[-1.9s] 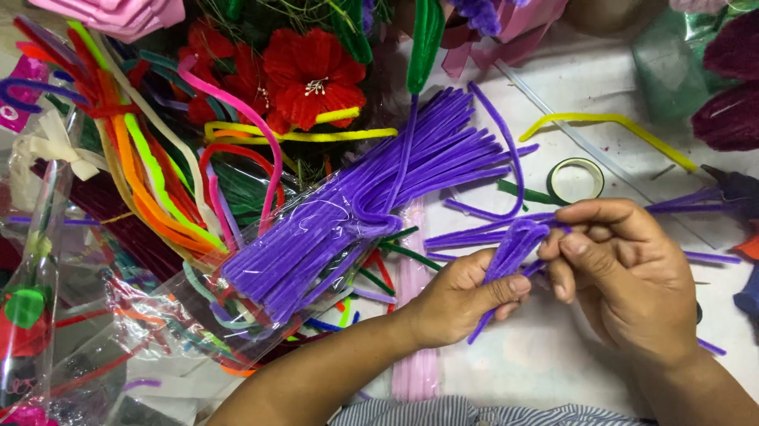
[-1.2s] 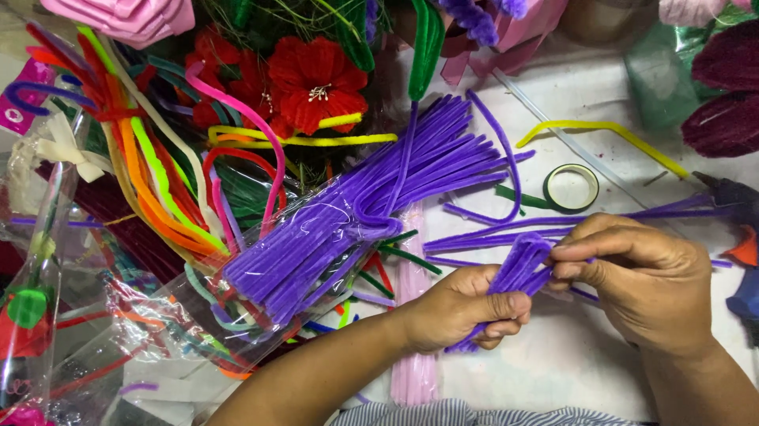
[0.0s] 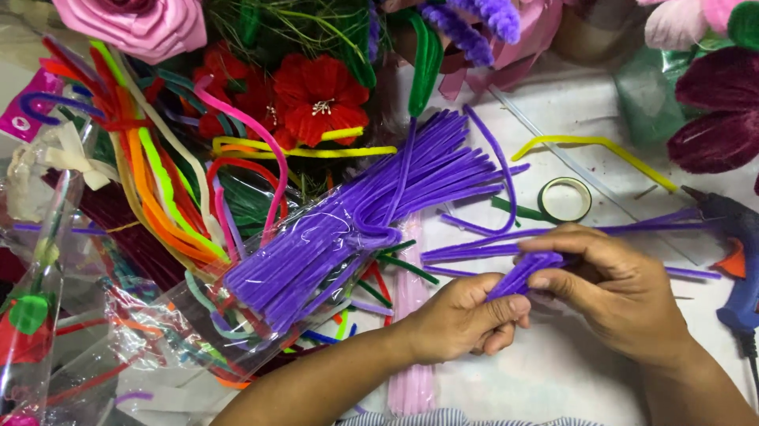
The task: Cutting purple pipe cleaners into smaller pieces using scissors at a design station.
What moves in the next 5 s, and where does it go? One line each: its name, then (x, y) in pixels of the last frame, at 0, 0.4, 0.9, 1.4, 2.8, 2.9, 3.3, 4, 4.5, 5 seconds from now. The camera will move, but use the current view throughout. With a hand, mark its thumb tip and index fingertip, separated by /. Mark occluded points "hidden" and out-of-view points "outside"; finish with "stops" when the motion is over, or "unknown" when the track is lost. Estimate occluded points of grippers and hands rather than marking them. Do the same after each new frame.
bunch of folded purple pipe cleaners: (512, 282) (508, 284) (459, 239) (445, 239) (496, 265) (499, 267) (491, 268) (505, 275) (514, 313) (456, 233)
purple pipe cleaner: (567, 232) (567, 232) (552, 231) (570, 219) (554, 249) (551, 258) (532, 249) (545, 254) hidden hidden
left hand: (523, 304)/(524, 320) (517, 306)/(526, 306) (472, 250)/(482, 257) (478, 253)/(471, 248) (508, 284)/(515, 281) (510, 287)/(509, 290) (511, 284)/(536, 271) (515, 297)/(516, 293) (527, 332)/(523, 342) (471, 243)/(467, 265)
right hand: (535, 281)/(529, 246) (536, 280)/(532, 252) (566, 242)/(551, 224) (584, 227)/(575, 217) (572, 244)/(569, 244) (562, 262)/(563, 260) (535, 263)/(536, 251) (545, 269)/(552, 212) (544, 291)/(529, 286) (559, 247)/(558, 234)

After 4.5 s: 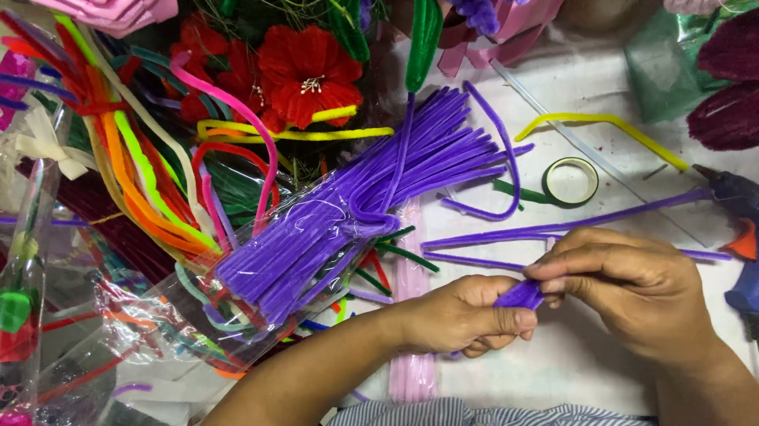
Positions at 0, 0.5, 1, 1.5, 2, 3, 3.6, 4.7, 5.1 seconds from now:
bunch of folded purple pipe cleaners: (517, 301) (456, 218) (502, 267) (505, 263) (501, 267) (503, 272) (497, 274) (495, 263) (498, 282)
left hand: (530, 320)/(526, 329) (472, 228)/(468, 251) (519, 295)/(526, 251) (511, 275)/(516, 253) (513, 280)/(506, 259) (497, 259)/(498, 252) (490, 254)/(486, 252) (495, 254)/(499, 245) (503, 267)/(505, 258)
right hand: (549, 277)/(533, 273) (564, 231)/(563, 217) (526, 276)/(522, 227) (533, 263)/(529, 235) (531, 263)/(536, 246) (540, 254)/(537, 243) (538, 250)/(536, 245) (533, 258)/(530, 226) (529, 260)/(527, 249)

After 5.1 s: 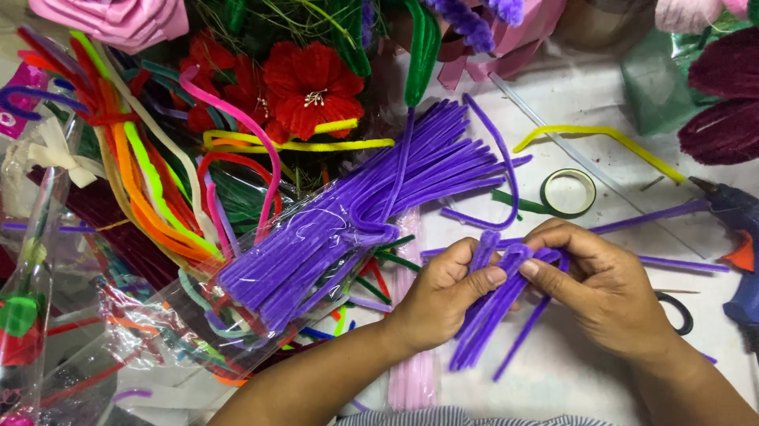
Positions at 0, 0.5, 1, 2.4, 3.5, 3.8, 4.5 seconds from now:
bunch of folded purple pipe cleaners: (496, 290) (492, 291) (496, 289) (491, 276) (478, 265) stops
left hand: (500, 275)/(503, 266) (497, 268)/(497, 262) (497, 270)/(492, 280) (506, 280)/(505, 253) (499, 266)/(498, 253) (494, 262)/(493, 247) (510, 279)/(510, 250)
right hand: (526, 269)/(524, 257) (526, 267)/(521, 259) (527, 269)/(522, 257) (523, 272)/(521, 256) (535, 265)/(533, 236) (538, 266)/(536, 234) (539, 264)/(540, 251)

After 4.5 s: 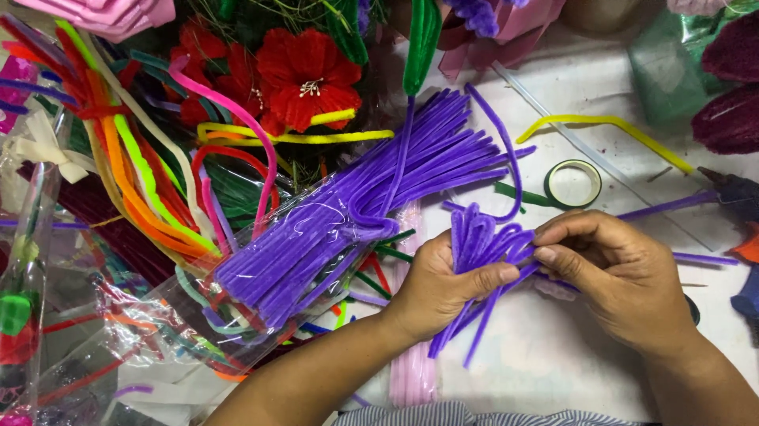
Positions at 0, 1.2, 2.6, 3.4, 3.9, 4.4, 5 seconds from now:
bunch of folded purple pipe cleaners: (477, 258) (452, 238) (471, 252) (481, 262) (491, 268) (472, 251) (469, 250)
purple pipe cleaner: (685, 257) (550, 211) (542, 234) (560, 232) (561, 241) hidden hidden
left hand: (513, 272)/(512, 243) (481, 238)/(471, 259) (495, 247)/(488, 268) (516, 282)/(514, 263) (514, 281)/(502, 252) (498, 253)/(503, 278) (505, 262)/(492, 288)
right hand: (542, 257)/(543, 243) (567, 218)/(571, 217) (578, 252)/(549, 249) (558, 241)/(537, 208) (531, 253)/(514, 238) (572, 217)/(565, 195) (553, 230)/(545, 210)

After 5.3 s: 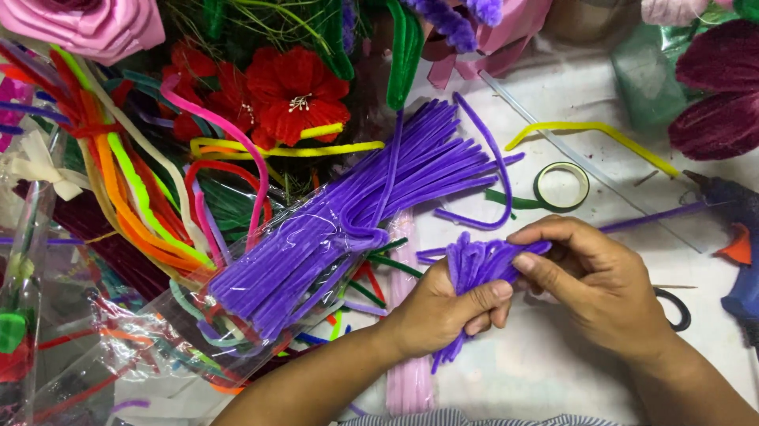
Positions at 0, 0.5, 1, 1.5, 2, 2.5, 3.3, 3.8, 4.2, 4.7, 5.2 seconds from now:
bunch of folded purple pipe cleaners: (474, 272) (467, 264) (472, 272) (477, 273) (486, 280) (490, 278) (430, 250) (462, 273) (469, 280) (475, 280) (481, 279)
purple pipe cleaner: (611, 227) (611, 227) (611, 227) (611, 227) (611, 227) (611, 227) (553, 227) (573, 261) (568, 253) (541, 243) (534, 241)
left hand: (509, 286)/(507, 309) (496, 265)/(502, 295) (503, 279)/(502, 291) (502, 277)/(505, 273) (512, 294)/(518, 267) (510, 292)/(513, 279) (479, 257)/(453, 286) (502, 287)/(477, 294) (511, 296)/(520, 280) (515, 291)/(514, 302) (522, 298)/(518, 300)
right hand: (522, 266)/(515, 242) (534, 259)/(524, 246) (536, 259)/(526, 234) (521, 266)/(521, 266) (512, 269)/(509, 269) (512, 267)/(513, 267) (569, 236)/(572, 230) (580, 263)/(569, 252) (567, 251)/(565, 236) (540, 237)/(533, 224) (535, 231)/(541, 218)

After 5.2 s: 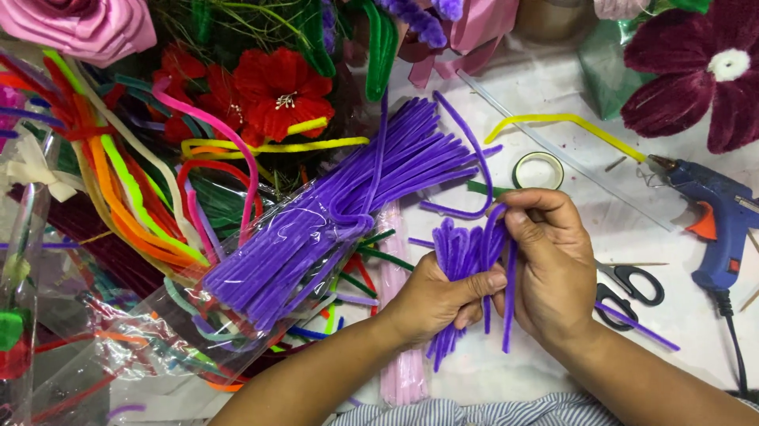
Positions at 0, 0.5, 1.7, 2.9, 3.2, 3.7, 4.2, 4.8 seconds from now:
bunch of folded purple pipe cleaners: (465, 263) (472, 267) (479, 289) (459, 261) (414, 236) (450, 248) (398, 236) (453, 259)
purple pipe cleaner: (601, 308) (601, 308) (601, 308) (601, 308) (494, 259) (551, 290) (516, 236) (516, 212)
left hand: (503, 277)/(500, 280) (510, 293)/(497, 291) (502, 325)/(503, 322) (492, 270)/(487, 287) (449, 231)/(444, 252) (479, 259)/(470, 258) (436, 228)/(439, 230) (481, 261)/(471, 267)
right hand: (512, 214)/(517, 201) (518, 221)/(518, 208) (525, 265)/(526, 249) (511, 229)/(497, 215) (492, 269)/(499, 251) (497, 271)/(491, 253) (532, 243)/(492, 210) (510, 240)/(507, 220)

